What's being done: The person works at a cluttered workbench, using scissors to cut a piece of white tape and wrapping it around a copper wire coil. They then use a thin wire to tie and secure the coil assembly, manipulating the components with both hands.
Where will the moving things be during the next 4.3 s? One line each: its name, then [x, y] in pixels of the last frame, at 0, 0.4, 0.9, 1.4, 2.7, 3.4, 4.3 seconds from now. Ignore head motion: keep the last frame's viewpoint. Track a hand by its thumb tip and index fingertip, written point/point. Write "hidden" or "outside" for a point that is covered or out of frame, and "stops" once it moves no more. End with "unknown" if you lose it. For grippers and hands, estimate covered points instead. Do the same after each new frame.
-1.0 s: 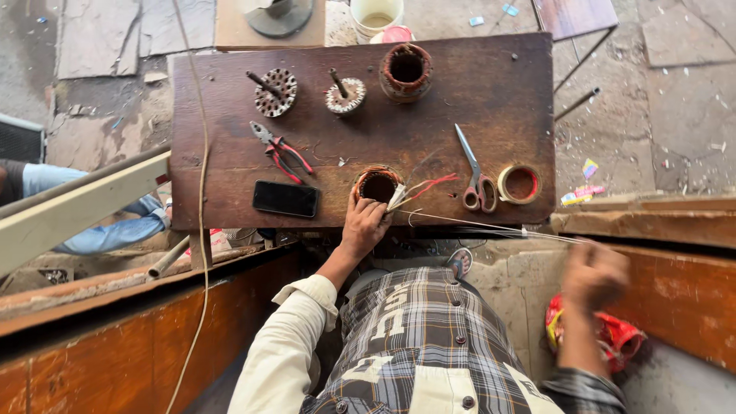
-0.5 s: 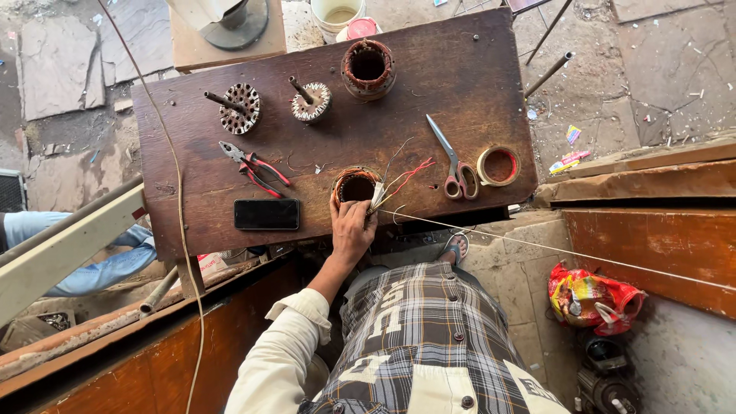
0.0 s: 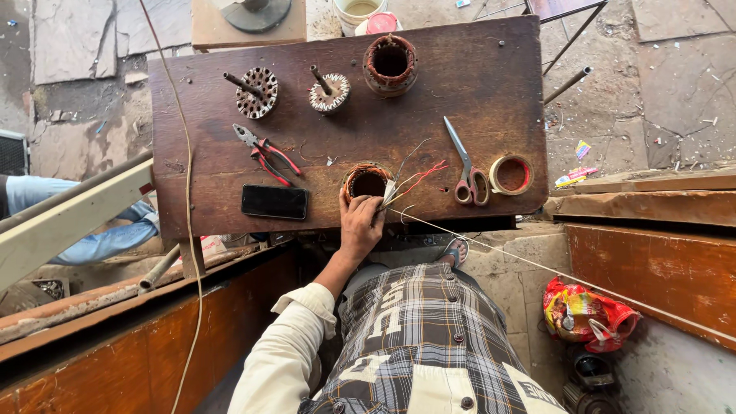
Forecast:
copper-wound stator coil with red lead wires: [368, 186] [367, 185] [369, 184] [366, 187] [367, 185] [351, 173] [368, 185]
thin white binding thread: hidden hidden [430, 210] [447, 230] [413, 221] [391, 205] [392, 212]
left hand: [383, 211]/[381, 198] [385, 208]/[376, 185] [385, 209]/[383, 185] [381, 210]/[366, 181] [383, 209]/[357, 178] [349, 181]/[319, 150] [384, 208]/[360, 174]

